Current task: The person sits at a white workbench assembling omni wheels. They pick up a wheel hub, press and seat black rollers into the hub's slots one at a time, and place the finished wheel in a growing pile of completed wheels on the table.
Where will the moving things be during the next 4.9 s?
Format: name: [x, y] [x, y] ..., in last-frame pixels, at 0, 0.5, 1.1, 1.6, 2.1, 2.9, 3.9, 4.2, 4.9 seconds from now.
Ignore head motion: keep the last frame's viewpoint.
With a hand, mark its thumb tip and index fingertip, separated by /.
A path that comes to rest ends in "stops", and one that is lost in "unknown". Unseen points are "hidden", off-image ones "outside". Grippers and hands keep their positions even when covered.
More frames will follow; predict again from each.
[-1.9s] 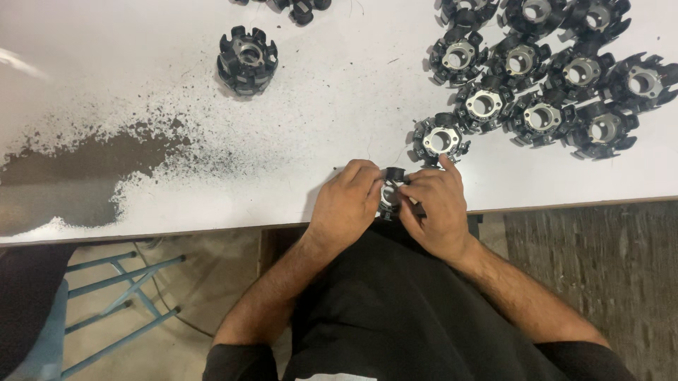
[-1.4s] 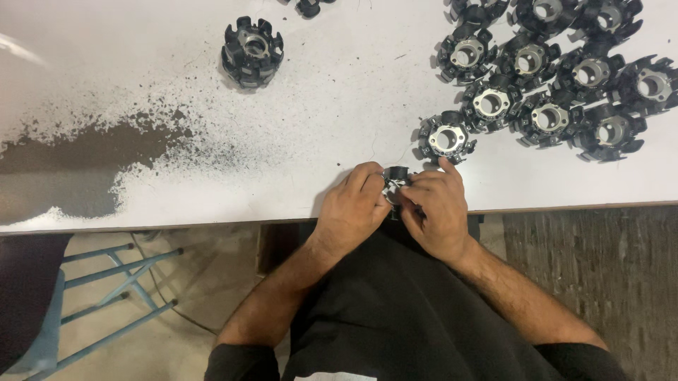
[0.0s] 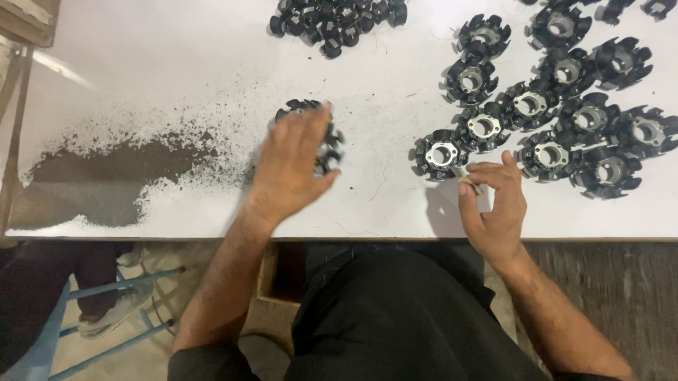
black wheel hub with metal center: [316, 150] [385, 206] [384, 209] [385, 209] [387, 210] [384, 207] [389, 212] [390, 213] [470, 202]
small blade with yellow taped handle: [467, 182] [432, 212] [412, 221] [409, 219] [407, 217] hidden hidden hidden hidden
left hand: [336, 173]/[322, 104] [393, 229]/[397, 202] [384, 213]/[382, 201] [391, 211]/[386, 204] [388, 211]/[384, 207] [378, 200]/[376, 187] [380, 205]/[379, 196] [377, 210]/[374, 203] [342, 176]/[332, 165]
right hand: [464, 183]/[474, 175] [431, 220]/[437, 212] [406, 222]/[411, 214] [404, 220]/[407, 212] [406, 221]/[407, 213] [409, 212]/[413, 205] [403, 219]/[405, 210] [403, 220]/[405, 212] [480, 200]/[486, 193]

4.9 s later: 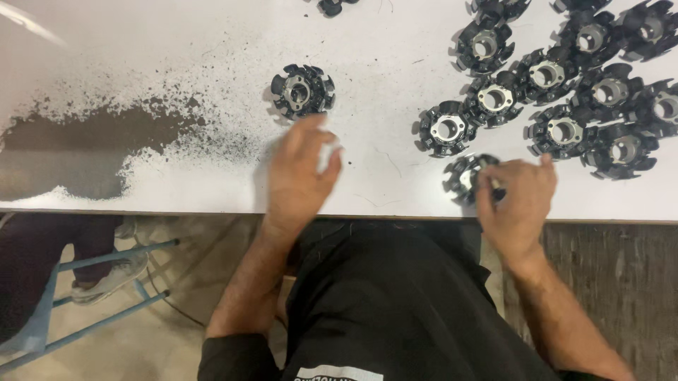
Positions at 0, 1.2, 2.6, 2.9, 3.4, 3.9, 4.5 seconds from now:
black wheel hub with metal center: [472, 180] [507, 145] stops
black wheel hub with metal center: [302, 91] [388, 184] [391, 182] [392, 181] [386, 184] stops
left hand: [340, 150]/[330, 138] [391, 190]/[383, 174] [390, 183]/[386, 176] [392, 182]/[388, 175] [376, 176]/[367, 151] [376, 178]/[375, 163] [374, 173]/[374, 164]
right hand: [483, 178]/[490, 171] [415, 191]/[423, 184] [411, 189]/[411, 182] [412, 188]/[414, 183] [424, 181]/[431, 174] [411, 183]/[414, 174] [407, 183]/[411, 174]

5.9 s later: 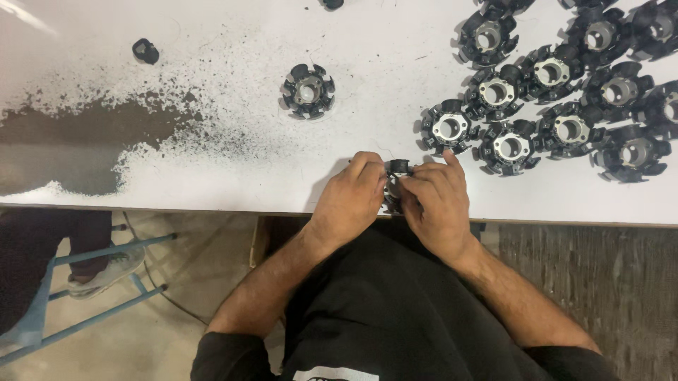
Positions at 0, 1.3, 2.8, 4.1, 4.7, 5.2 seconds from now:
black wheel hub with metal center: [390, 186] [480, 152] stops
black wheel hub with metal center: [307, 90] [389, 179] [390, 181] stops
small blade with yellow taped handle: hidden [414, 191] [427, 187] hidden hidden hidden
right hand: [406, 189]/[404, 181] [406, 192]/[411, 183] [420, 186]/[426, 178] [405, 190]/[408, 180] [405, 192]/[408, 185] [402, 182]/[403, 174]

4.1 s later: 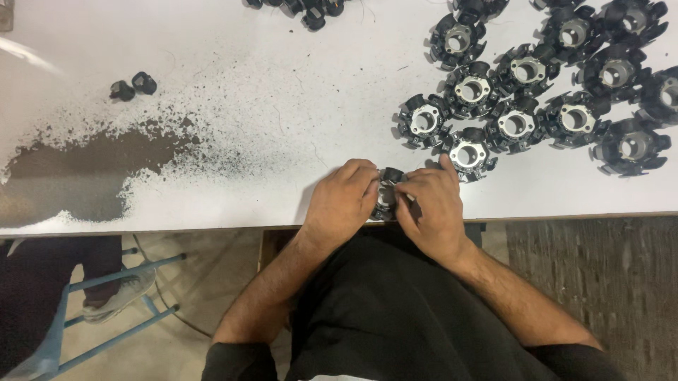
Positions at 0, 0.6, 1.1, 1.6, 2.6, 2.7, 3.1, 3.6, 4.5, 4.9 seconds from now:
black wheel hub with metal center: [424, 121] [424, 121] [424, 121] [424, 121] [424, 121] [424, 121] [424, 121] [424, 121] [440, 113] [437, 48]
black wheel hub with metal center: [515, 124] [515, 124] [515, 124] [515, 124] [632, 157] [633, 146] [638, 191] hidden hidden hidden
black wheel hub with metal center: [468, 155] [468, 155] [468, 155] [464, 155] [644, 156] [647, 143] [648, 196] hidden hidden hidden
black wheel hub with metal center: [385, 194] [386, 195] [383, 192] [389, 193] [511, 137] [504, 147] [534, 220] hidden hidden hidden
black wheel hub with metal center: [527, 71] [527, 71] [527, 71] [527, 71] [513, 144] [509, 153] [548, 221] hidden hidden hidden
black wheel hub with metal center: [574, 119] [574, 119] [574, 119] [574, 119] [574, 119] [574, 119] [642, 180] hidden hidden hidden
black wheel hub with metal center: [614, 74] [614, 74] [614, 74] [614, 74] [614, 74] [614, 74] [614, 74] [619, 74] [468, 90] [464, 23]
black wheel hub with metal center: [630, 147] [630, 147] [630, 147] [630, 147] [634, 151] [640, 141] [659, 181] hidden hidden hidden
black wheel hub with metal center: [665, 95] [665, 95] [665, 95] [665, 95] [665, 95] [665, 95] [665, 95] [665, 95] [642, 5] [584, 20]
black wheel hub with metal center: [634, 21] [634, 21] [634, 21] [634, 21] [634, 21] [634, 21] [634, 21] [634, 21] [619, 15] [569, 29]
left hand: [375, 186]/[373, 175] [374, 191]/[374, 178] [367, 191]/[364, 182] [410, 216]/[396, 160] [501, 179]/[545, 116] [491, 188]/[536, 128] [505, 246]/[579, 217] [634, 120]/[640, 70] [467, 129]/[461, 99] [473, 68]/[463, 29]
right hand: [399, 196]/[401, 186] [399, 199]/[402, 192] [396, 189]/[395, 181] [439, 170]/[455, 151] [581, 164]/[622, 154] [574, 162]/[621, 151] [592, 199]/[643, 193] outside [579, 39]/[622, 6] [528, 51]/[563, 26]

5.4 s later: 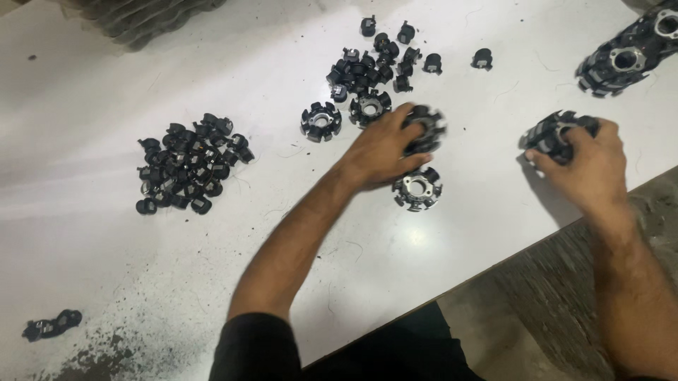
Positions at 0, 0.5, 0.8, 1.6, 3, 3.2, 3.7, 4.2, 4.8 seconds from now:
black wheel hub with metal center: [416, 188] [427, 191] [468, 164] hidden hidden hidden hidden hidden hidden
black wheel hub with metal center: [320, 121] [339, 114] [389, 108] hidden hidden hidden hidden hidden hidden
black wheel hub with metal center: [370, 108] [370, 108] [390, 115] hidden hidden hidden hidden hidden hidden
small blade with yellow taped handle: [253, 308] [253, 308] [253, 308] [253, 308] [253, 308] [287, 291] [371, 247] [370, 263] [382, 260]
small black roller: [69, 319] [69, 319] [69, 319] [69, 319] [69, 319] [76, 292] [302, 274] [297, 292] [297, 292]
small black roller: [52, 327] [52, 327] [52, 327] [52, 327] [52, 327] [125, 306] [292, 259] [285, 276] [285, 276]
small black roller: hidden hidden hidden hidden [22, 352] [77, 338] [194, 308] [287, 285] [326, 302]
left hand: [433, 161]/[424, 129] [369, 120]/[335, 82] [420, 124]/[391, 77] [201, 287]/[192, 269] outside [91, 261]/[86, 254] [315, 280]/[310, 251] [285, 298]/[268, 290] [318, 322]/[319, 309]
right hand: [525, 151]/[565, 130] [418, 221]/[430, 195] [446, 188]/[467, 167] unknown

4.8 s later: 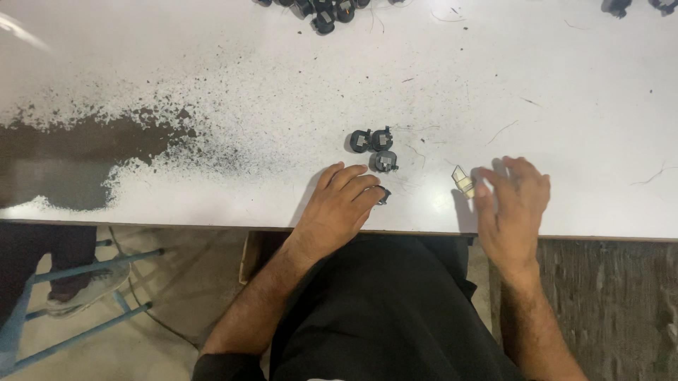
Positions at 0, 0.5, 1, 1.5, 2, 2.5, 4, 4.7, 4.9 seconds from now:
small blade with yellow taped handle: [463, 182] [478, 180] [397, 183] [406, 231] [399, 229] [397, 231] [394, 194] stops
small black roller: [377, 195] [382, 195] [382, 195] [387, 201] [389, 204] stops
left hand: [371, 206]/[380, 194] [372, 202]/[379, 193] [370, 205]/[372, 196] [374, 216]/[374, 209] [380, 217]/[379, 211] [375, 212]/[374, 206] [368, 216]/[370, 207] [370, 218]/[375, 206] [374, 205]/[372, 199]
right hand: [479, 185]/[485, 174] [478, 190]/[487, 178] [380, 213]/[390, 189] [398, 227]/[402, 219] [391, 226]/[395, 219] [393, 228]/[397, 226] [381, 220]/[393, 199] [383, 221]/[395, 200] [386, 223]/[395, 199]

